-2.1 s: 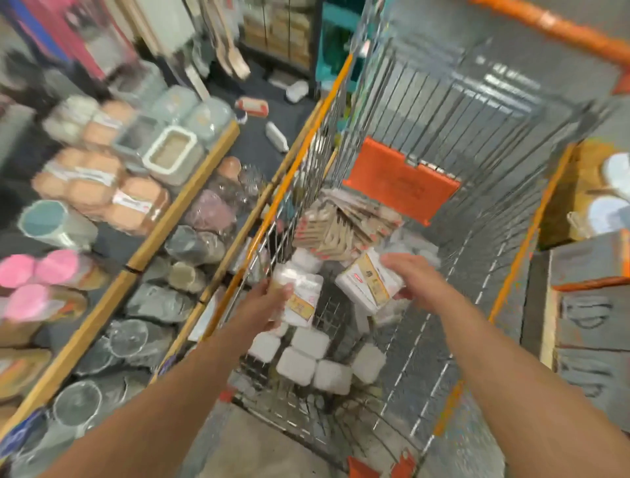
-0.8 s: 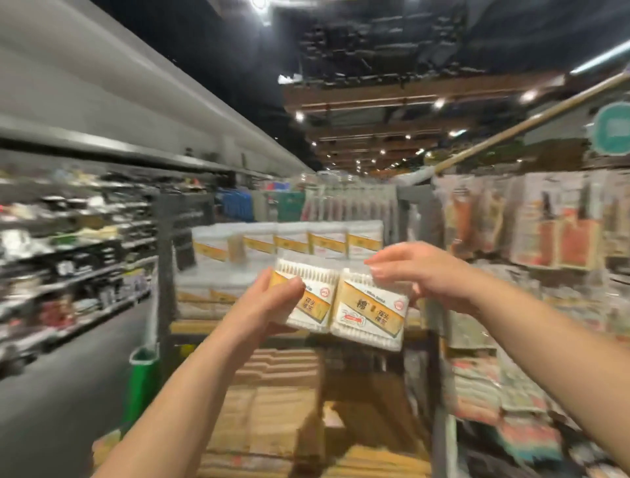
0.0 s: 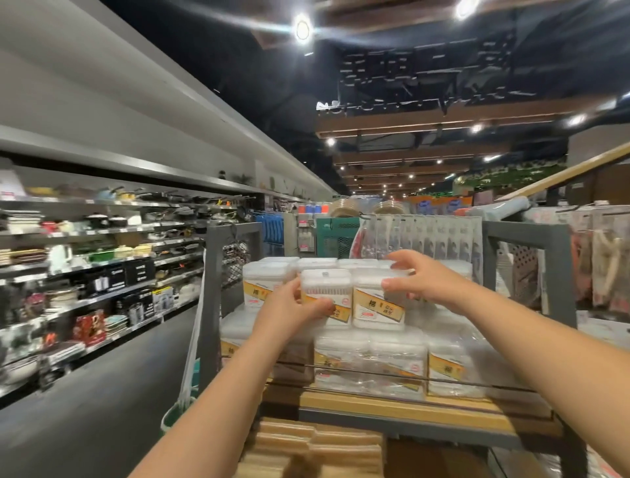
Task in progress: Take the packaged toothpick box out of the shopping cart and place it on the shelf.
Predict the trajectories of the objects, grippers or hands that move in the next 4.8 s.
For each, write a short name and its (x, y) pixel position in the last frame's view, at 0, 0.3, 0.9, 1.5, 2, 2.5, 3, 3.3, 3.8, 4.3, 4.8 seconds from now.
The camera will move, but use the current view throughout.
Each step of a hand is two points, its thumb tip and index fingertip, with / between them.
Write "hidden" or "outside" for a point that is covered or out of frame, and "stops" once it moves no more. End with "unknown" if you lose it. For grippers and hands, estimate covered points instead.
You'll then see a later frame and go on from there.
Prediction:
clear toothpick box with yellow label: (327, 297) (323, 296) (307, 290) (312, 280) hidden hidden hidden hidden hidden hidden hidden
clear toothpick box with yellow label: (379, 299) (375, 298) (355, 291) (356, 290) hidden hidden hidden hidden hidden hidden hidden
left hand: (337, 301)/(323, 291) (329, 295)/(289, 257) (320, 291)/(268, 254) (361, 298)/(322, 261) unknown
right hand: (377, 283)/(385, 255) (372, 309)/(383, 295) (353, 299)/(372, 301) (411, 302)/(429, 308) unknown

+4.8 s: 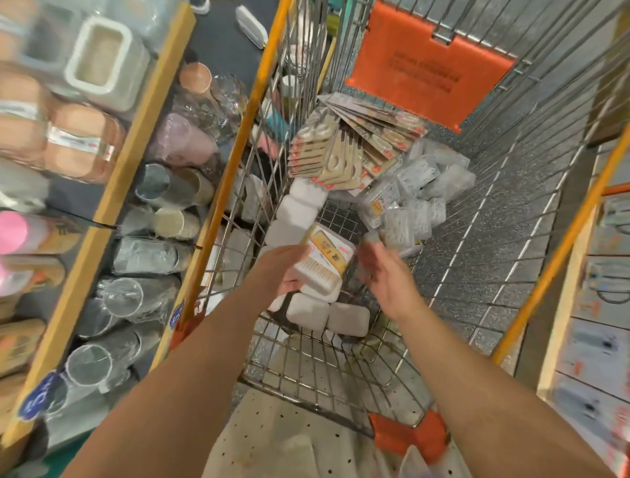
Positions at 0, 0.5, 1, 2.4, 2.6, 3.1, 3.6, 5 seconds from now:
clear toothpick box with yellow label: (324, 258) (327, 253) (294, 242) hidden hidden (331, 229) (337, 248) outside
clear toothpick box with yellow label: (323, 291) (323, 291) (323, 291) (326, 237) (320, 239) (297, 216) (309, 231) hidden
left hand: (309, 251)/(310, 250) (318, 253)/(296, 247) (293, 242)/(280, 233) (292, 219)/(311, 222) (290, 211)/(315, 223) (269, 202)/(319, 202) (287, 207)/(316, 220) unknown
right hand: (371, 245)/(361, 244) (336, 258)/(328, 257) (324, 281)/(332, 272) (337, 213)/(330, 211) (331, 212)/(323, 210) (378, 245)/(375, 255) (334, 337)/(351, 296) unknown

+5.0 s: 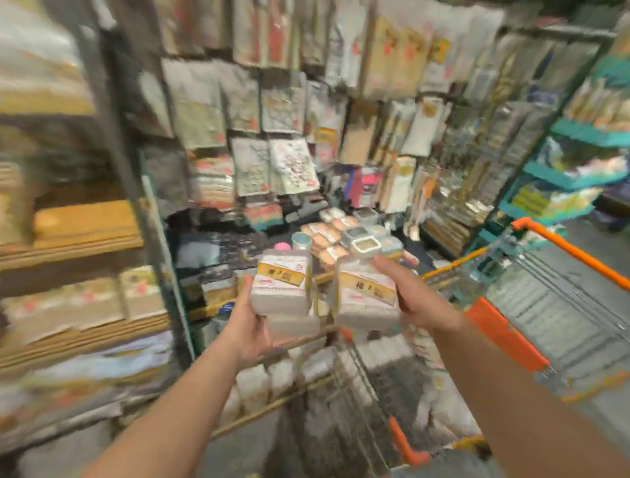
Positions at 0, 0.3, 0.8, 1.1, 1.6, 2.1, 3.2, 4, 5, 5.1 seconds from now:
clear toothpick box with yellow label: (293, 319) (120, 265) outside outside outside outside outside outside outside outside
clear toothpick box with yellow label: (282, 281) (90, 211) outside outside outside outside outside outside outside outside
clear toothpick box with yellow label: (366, 294) (197, 215) outside outside outside outside stops
left hand: (248, 273)/(290, 282) (15, 205)/(114, 218) outside outside outside outside outside outside outside outside
right hand: (367, 262)/(353, 270) (193, 174)/(187, 198) outside outside outside outside outside outside outside outside

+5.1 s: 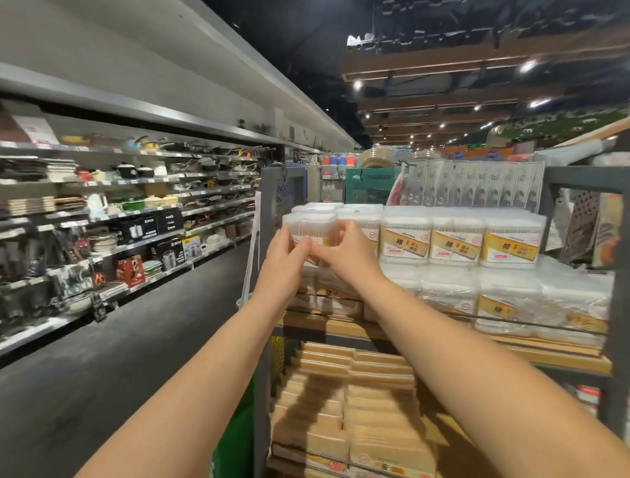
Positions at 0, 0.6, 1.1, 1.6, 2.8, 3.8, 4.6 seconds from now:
left hand: (310, 233)/(310, 218) (320, 246)/(305, 232) outside unknown
right hand: (303, 243)/(326, 227) (327, 245)/(346, 236) outside unknown

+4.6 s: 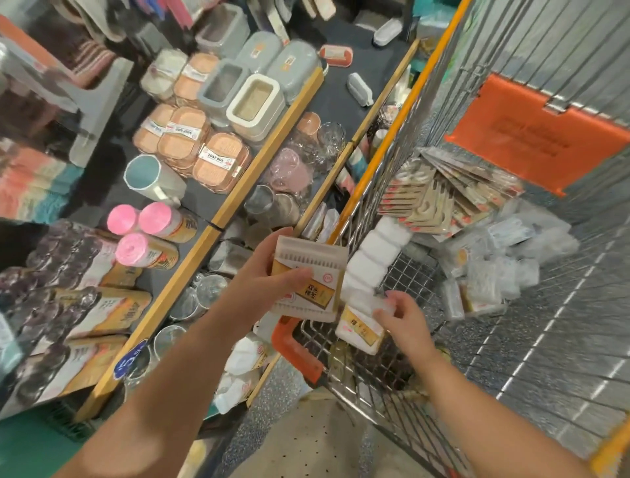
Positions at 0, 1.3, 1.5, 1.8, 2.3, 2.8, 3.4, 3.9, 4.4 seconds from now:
clear toothpick box with yellow label: (308, 279) (384, 219) (364, 208) (204, 297) hidden hidden hidden hidden hidden
clear toothpick box with yellow label: (363, 323) (418, 265) (423, 254) hidden hidden hidden hidden hidden hidden
left hand: (311, 275)/(299, 231) (378, 244)/(398, 234) (384, 191)/(380, 196) (222, 277)/(185, 181) unknown
right hand: (371, 312)/(380, 295) (453, 215)/(444, 192) (425, 225)/(421, 192) unknown

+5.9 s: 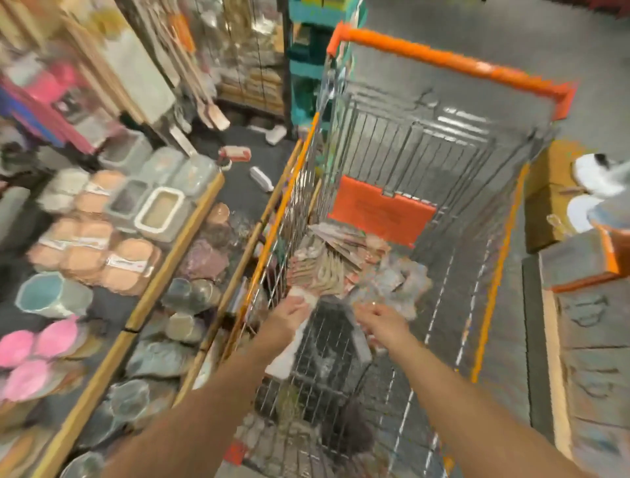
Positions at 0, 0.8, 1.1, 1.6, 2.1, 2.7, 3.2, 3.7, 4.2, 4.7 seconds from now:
clear toothpick box with yellow label: (281, 364) (301, 368) (315, 364) (298, 404) (293, 411) (288, 390) (315, 343) outside hidden hidden
clear toothpick box with yellow label: hidden (283, 336) (283, 336) (283, 336) (282, 337) (324, 340) (364, 336) outside hidden hidden
left hand: (309, 309)/(308, 305) (303, 363)/(288, 361) (322, 384)/(306, 360) (309, 386)/(295, 398) (305, 395)/(282, 388) (298, 374)/(276, 381) (314, 316)/(313, 327) outside/(230, 393) unknown
right hand: (353, 313)/(354, 320) (312, 351)/(305, 363) (321, 343)/(314, 364) (304, 336)/(303, 335) (278, 358)/(292, 331) (330, 331)/(336, 333) (364, 312)/(366, 317) (381, 472)/(362, 419) unknown

